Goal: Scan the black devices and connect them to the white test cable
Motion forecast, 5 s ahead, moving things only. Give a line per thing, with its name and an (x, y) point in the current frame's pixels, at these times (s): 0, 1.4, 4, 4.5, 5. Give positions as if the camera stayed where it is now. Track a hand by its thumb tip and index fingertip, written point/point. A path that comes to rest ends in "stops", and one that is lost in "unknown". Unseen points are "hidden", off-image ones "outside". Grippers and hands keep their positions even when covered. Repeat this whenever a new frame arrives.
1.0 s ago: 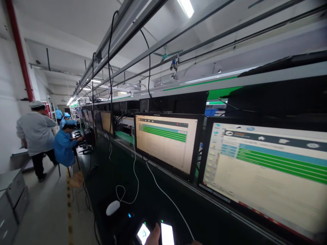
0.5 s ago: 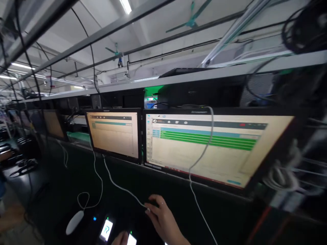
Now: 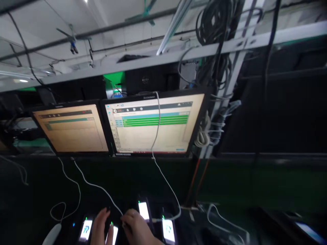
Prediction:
black handheld device with white label: (168, 230) (168, 228) (172, 236) stops
black handheld device with white label: (112, 234) (117, 230) stops
black handheld device with white label: (144, 212) (139, 231) (145, 233) stops
white test cable: (154, 158) (154, 158) hidden (160, 166) (197, 186)
left hand: (112, 220)/(109, 208) (139, 226)/(139, 230) unknown
right hand: (126, 226)/(118, 221) outside unknown

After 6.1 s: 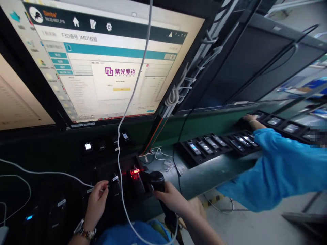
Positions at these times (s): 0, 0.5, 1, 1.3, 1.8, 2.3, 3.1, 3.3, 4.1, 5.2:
black handheld device with white label: (137, 181) (137, 181) (137, 181) (136, 179) (121, 180) (94, 184) (100, 185) (102, 185) (126, 182) (116, 182)
black barcode scanner: (156, 182) (163, 171) (160, 174) (160, 179) stops
white test cable: (46, 173) (46, 173) (46, 173) (46, 173) (46, 173) (46, 173) (46, 173) (46, 173) (46, 173) (19, 198)
white test cable: (119, 150) (119, 150) (119, 150) (119, 150) (119, 150) (96, 145) (101, 137) (107, 137) (120, 165) (120, 165)
left hand: (108, 187)/(108, 183) (109, 187)/(109, 184) (85, 194)/(85, 188) (91, 194)/(89, 189) (109, 182)/(112, 177) (94, 179)/(97, 175) (104, 183)/(99, 175) (106, 182)/(101, 174) (110, 178)/(110, 177) outside/(40, 221)
right hand: (156, 194)/(157, 194) (163, 178)/(163, 177) (160, 173)/(164, 179) (137, 183)/(138, 176) (119, 190)/(122, 165) (111, 179)/(115, 179) (111, 192)/(116, 203) (111, 192)/(115, 200) (129, 183)/(130, 182) outside

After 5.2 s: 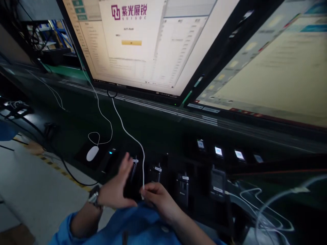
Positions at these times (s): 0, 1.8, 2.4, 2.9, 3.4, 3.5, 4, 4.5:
black handheld device with white label: (132, 170) (107, 161) (131, 167) (127, 174) (133, 177) (133, 175) (136, 169) (136, 166)
white test cable: (130, 136) hidden (142, 131) (154, 129) (156, 128) (159, 128) (166, 125) (186, 123)
left hand: (135, 198)/(134, 160) (112, 161)/(111, 160) (129, 181)/(128, 159) (127, 167)/(128, 159) (134, 169)/(131, 159) (139, 169)/(133, 159) (142, 160)/(138, 157) unknown

